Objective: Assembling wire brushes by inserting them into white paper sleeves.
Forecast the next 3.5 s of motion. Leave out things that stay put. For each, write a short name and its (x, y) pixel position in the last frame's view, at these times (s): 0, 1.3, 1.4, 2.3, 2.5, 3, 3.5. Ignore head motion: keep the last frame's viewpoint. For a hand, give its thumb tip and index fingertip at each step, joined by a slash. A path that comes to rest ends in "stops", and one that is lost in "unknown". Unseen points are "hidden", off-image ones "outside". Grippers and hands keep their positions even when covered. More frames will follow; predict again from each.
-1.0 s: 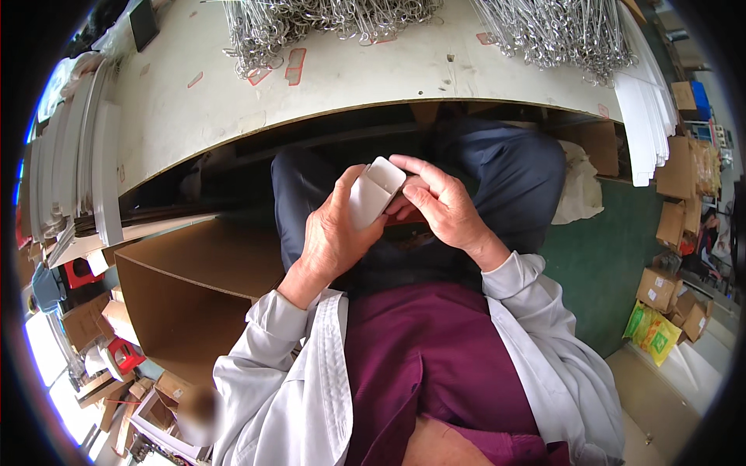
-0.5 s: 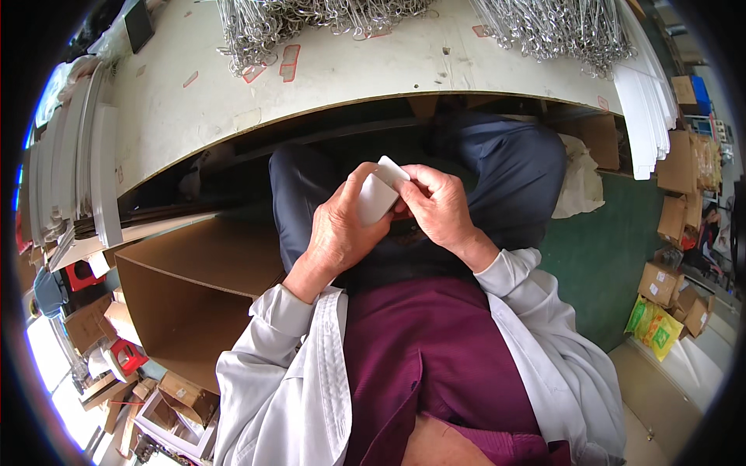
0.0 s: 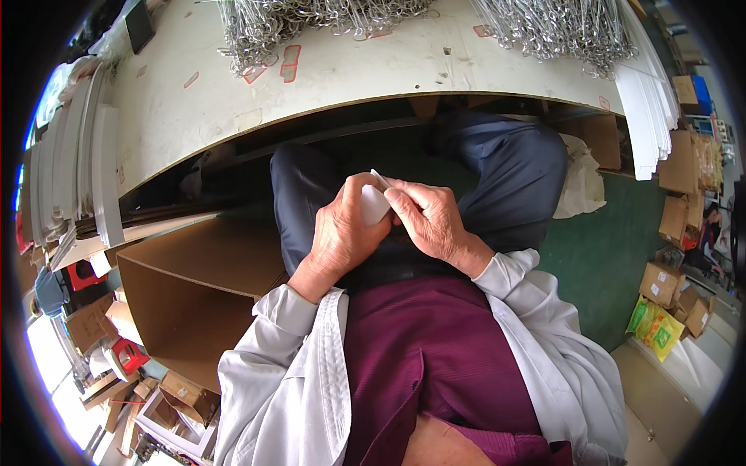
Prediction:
long white paper sleeve box: (373, 203) (373, 206) (371, 206) (368, 203) (367, 203) (368, 200) (217, 201)
left hand: (393, 214)/(373, 178) (388, 213)/(362, 183) (387, 212)/(362, 183) (384, 211)/(358, 181) (382, 211)/(360, 181) (377, 208)/(360, 186) (216, 220)/(208, 211)
right hand: (389, 192)/(383, 182) (382, 195)/(379, 185) (380, 200)/(377, 181) (378, 205)/(374, 176) (374, 208)/(371, 177) (376, 201)/(368, 176) (400, 88)/(399, 78)

